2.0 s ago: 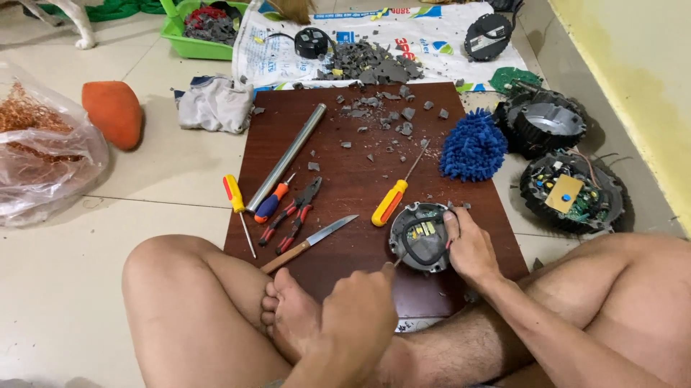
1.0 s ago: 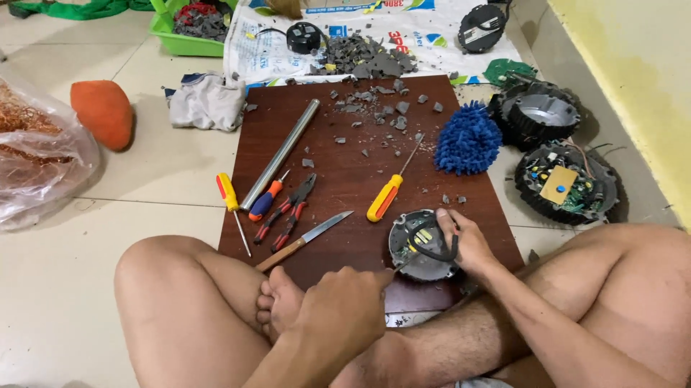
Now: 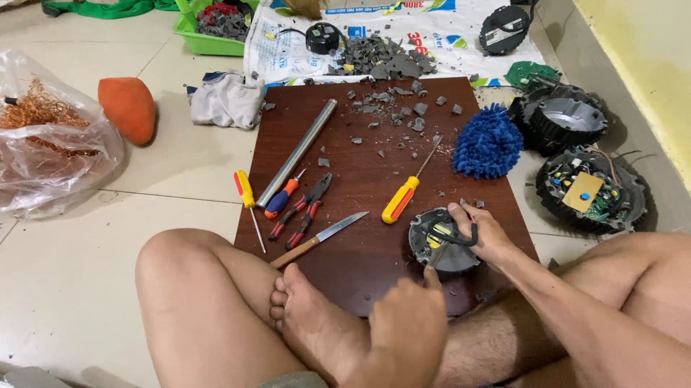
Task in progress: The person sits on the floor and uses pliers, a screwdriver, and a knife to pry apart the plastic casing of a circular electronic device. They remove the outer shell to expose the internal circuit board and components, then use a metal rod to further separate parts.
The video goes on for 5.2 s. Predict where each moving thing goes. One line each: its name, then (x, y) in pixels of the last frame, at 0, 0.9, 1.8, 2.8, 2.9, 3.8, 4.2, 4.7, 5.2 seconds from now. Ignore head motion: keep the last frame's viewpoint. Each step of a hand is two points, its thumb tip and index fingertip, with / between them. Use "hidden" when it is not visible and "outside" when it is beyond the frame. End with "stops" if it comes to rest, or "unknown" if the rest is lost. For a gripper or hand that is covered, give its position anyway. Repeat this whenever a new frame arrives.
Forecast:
small round black and grey device housing with cable: (443, 242) (441, 234) (438, 237) (443, 237) (446, 236) (459, 232) (454, 233) (454, 238) (458, 232)
long screwdriver with dark blue handle: (429, 266) (412, 279) (404, 259) (424, 255) hidden hidden hidden hidden (432, 268)
left hand: (425, 302)/(424, 268) (412, 293)/(419, 273) (393, 278)/(401, 267) (408, 282)/(402, 280) (426, 271)/(418, 272) (455, 274)/(449, 274) (420, 298)/(428, 278) (418, 307)/(426, 279) (419, 294)/(430, 269)
right hand: (452, 208)/(459, 211) (455, 236)/(467, 232) (460, 208)/(472, 207) (451, 246)/(460, 228) (453, 250)/(459, 228) (459, 189)/(464, 201) (463, 188)/(463, 202) (468, 194)/(470, 204) (472, 190)/(472, 208)

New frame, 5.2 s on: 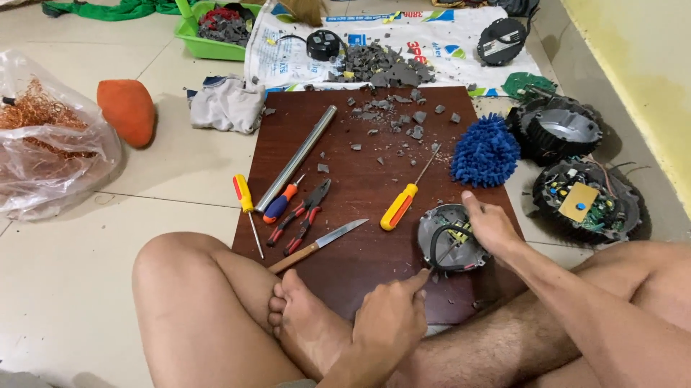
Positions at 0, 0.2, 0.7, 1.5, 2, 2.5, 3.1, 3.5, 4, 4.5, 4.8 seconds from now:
small round black and grey device housing with cable: (453, 238) (464, 226) (458, 243) (441, 259) (434, 257) (432, 261) (429, 263) (445, 248) (461, 238) (448, 242) (448, 240)
long screwdriver with dark blue handle: (428, 274) (424, 267) (411, 261) (391, 252) (393, 259) (393, 255) (397, 250) (382, 254) (399, 284) stops
red and black pliers: (302, 212) (302, 212) (302, 212) (302, 212) (302, 212) (302, 212) (302, 212) (302, 212) (302, 212) (310, 210) (326, 204)
knife with wooden handle: (317, 245) (317, 245) (317, 245) (317, 245) (317, 245) (317, 245) (317, 245) (317, 245) (317, 245) (328, 257) (357, 270)
small yellow transformer: (459, 233) (473, 218) (459, 232) (459, 232) (459, 232) (431, 234) (427, 243) (457, 226) (481, 217) stops
left hand: (415, 299)/(426, 274) (420, 283)/(429, 264) (426, 282)/(424, 285) (393, 259)/(392, 269) (395, 273)/(395, 270) (393, 274)/(387, 270) (392, 277)/(389, 271) (384, 265)/(378, 263) (353, 247)/(341, 232) (309, 221)/(290, 215) (319, 213)/(305, 200)
right hand: (467, 196)/(467, 214) (490, 191)/(483, 218) (485, 208)/(482, 224) (462, 237)/(456, 211) (444, 244)/(445, 226) (427, 235)/(448, 223) (419, 229)/(432, 233) (455, 214)/(485, 224) (473, 231)/(506, 225) (470, 238)/(485, 220) (472, 239)/(472, 215)

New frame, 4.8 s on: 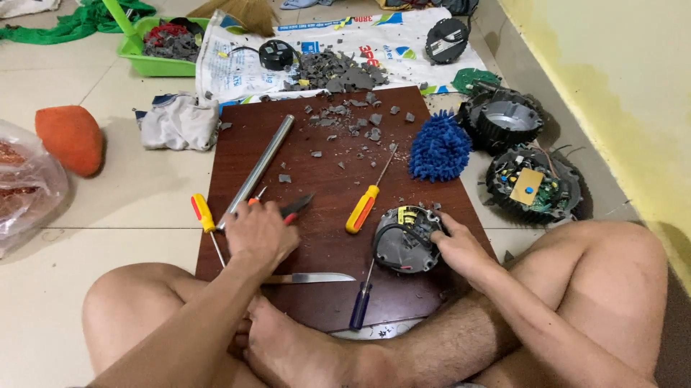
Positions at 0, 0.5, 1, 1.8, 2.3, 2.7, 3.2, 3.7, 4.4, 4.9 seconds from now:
small round black and grey device housing with cable: (409, 239) (406, 246) (406, 249) (418, 239) (439, 205) stops
red and black pliers: (283, 217) (365, 243) (381, 248) (355, 245) (349, 260) (355, 268) (322, 258) (245, 229) (255, 238) (250, 245)
small yellow transformer: (407, 216) (407, 216) (408, 226) (401, 222) (380, 239) (385, 254) (348, 258) (367, 246) (377, 248) (381, 246)
left hand: (281, 226)/(267, 214) (360, 254)/(347, 250) (371, 252)/(352, 239) (351, 260)/(342, 268) (343, 274)/(335, 269) (334, 275)/(339, 263) (315, 271)/(324, 255) (268, 242)/(255, 241) (264, 254)/(258, 245) (342, 275)/(336, 262)
right hand: (430, 236)/(430, 213) (429, 237)/(422, 214) (435, 235)/(414, 208) (443, 222)/(445, 222) (438, 207)/(459, 234) (380, 255)/(384, 255) (354, 235)/(363, 240) (393, 241)/(388, 249) (395, 260)/(402, 235) (394, 256)/(397, 238)

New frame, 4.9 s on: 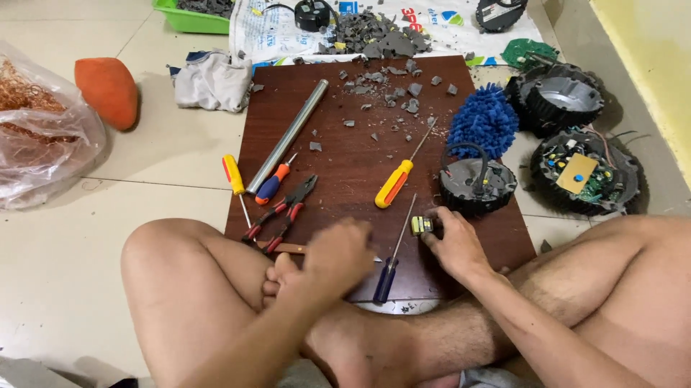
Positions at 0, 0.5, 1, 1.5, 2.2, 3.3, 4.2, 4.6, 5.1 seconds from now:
long screwdriver with dark blue handle: (393, 259) (382, 237) (343, 209) (339, 202) stops
small yellow transformer: (422, 225) (421, 226) (414, 223) (407, 221) hidden (417, 226) (409, 227) stops
stubby orange and blue screwdriver: (273, 182) (273, 182) (273, 182) (274, 176) (404, 219) (450, 202) (440, 191) (428, 192) (417, 200)
shiny metal rod: (287, 137) (287, 137) (287, 137) (287, 137) (287, 137) (326, 186) (354, 248) (357, 251) (386, 226)
left hand: (369, 252)/(364, 238) (375, 261)/(362, 250) (325, 219)/(321, 213) (278, 190)/(271, 191) (412, 222)/(406, 217) (318, 205)/(329, 209) (361, 239)/(366, 247) (367, 241)/(373, 247) (387, 253)/(375, 271)
right hand: (425, 237)/(428, 219) (422, 240)/(427, 223) (420, 239)/(423, 218) (408, 238)/(414, 218) (409, 249)/(413, 230) (431, 224)/(438, 219) (421, 217)/(429, 207) (415, 219)/(421, 208) (412, 227)/(416, 216)

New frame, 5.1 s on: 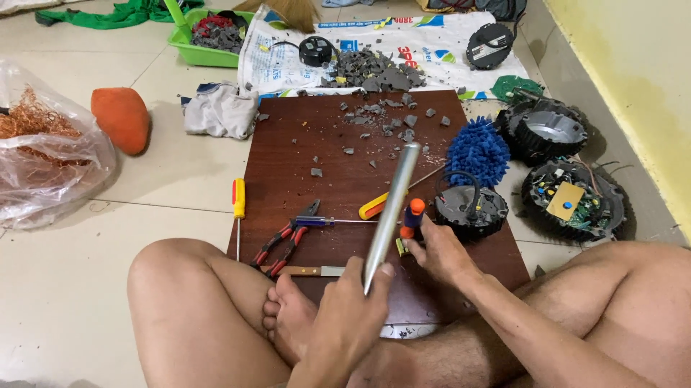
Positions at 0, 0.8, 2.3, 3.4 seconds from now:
stubby orange and blue screwdriver: (412, 219) hidden (445, 209) (440, 239)
shiny metal rod: (382, 242) (395, 248) (367, 264) (371, 273)
left hand: (384, 269)/(372, 287) (393, 289)/(370, 292) (372, 281)/(365, 295) (378, 280)/(372, 300)
right hand: (408, 245)/(411, 235) (412, 249)/(412, 237) (428, 236)/(430, 220) (422, 251)/(426, 236)

